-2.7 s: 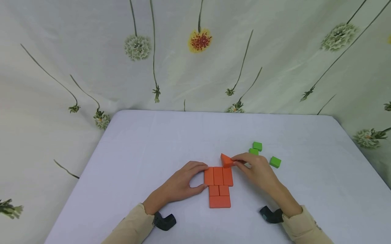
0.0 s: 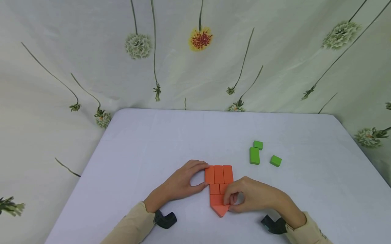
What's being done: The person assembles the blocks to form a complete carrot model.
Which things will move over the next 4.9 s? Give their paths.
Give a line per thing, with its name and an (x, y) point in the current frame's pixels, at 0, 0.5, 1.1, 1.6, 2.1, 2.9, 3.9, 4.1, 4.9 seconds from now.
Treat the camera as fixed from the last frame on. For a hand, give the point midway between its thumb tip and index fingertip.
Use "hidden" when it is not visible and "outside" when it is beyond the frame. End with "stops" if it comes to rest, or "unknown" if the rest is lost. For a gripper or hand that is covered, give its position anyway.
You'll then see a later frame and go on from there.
long green rectangular block: (254, 155) (254, 155) (254, 155) (254, 155) (253, 155) (243, 152) (223, 157) (220, 160) (218, 162)
right hand: (220, 208) (221, 197) (234, 163) (247, 155) (247, 157) (239, 154) (219, 158) (217, 160) (216, 163)

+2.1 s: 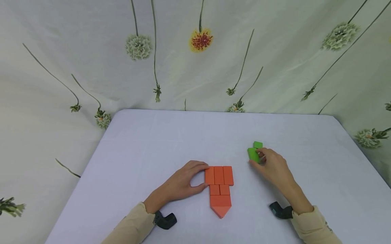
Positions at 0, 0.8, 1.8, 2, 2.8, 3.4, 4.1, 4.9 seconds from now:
long green rectangular block: (254, 155) (243, 153) (223, 158) (220, 160) stops
right hand: (247, 158) (239, 155) (219, 159) (217, 160) (216, 163) unknown

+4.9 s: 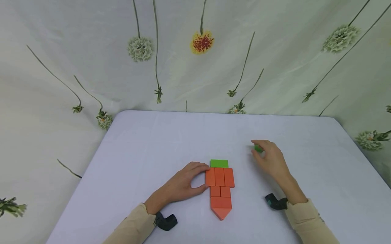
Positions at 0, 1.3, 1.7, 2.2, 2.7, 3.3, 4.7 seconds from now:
small green square block: (258, 148) (258, 148) (255, 148) (247, 147) (233, 148) (217, 151) (208, 156)
right hand: (245, 147) (249, 149) (249, 148) (242, 147) (227, 149) (211, 152) (209, 155)

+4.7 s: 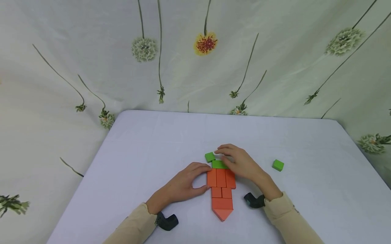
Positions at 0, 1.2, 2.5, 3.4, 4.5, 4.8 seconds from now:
small green square block: (278, 165) hidden (278, 162) (274, 159) (241, 152) (234, 156)
right hand: (210, 156) (240, 154) (264, 163) (261, 160) (232, 154) (226, 157)

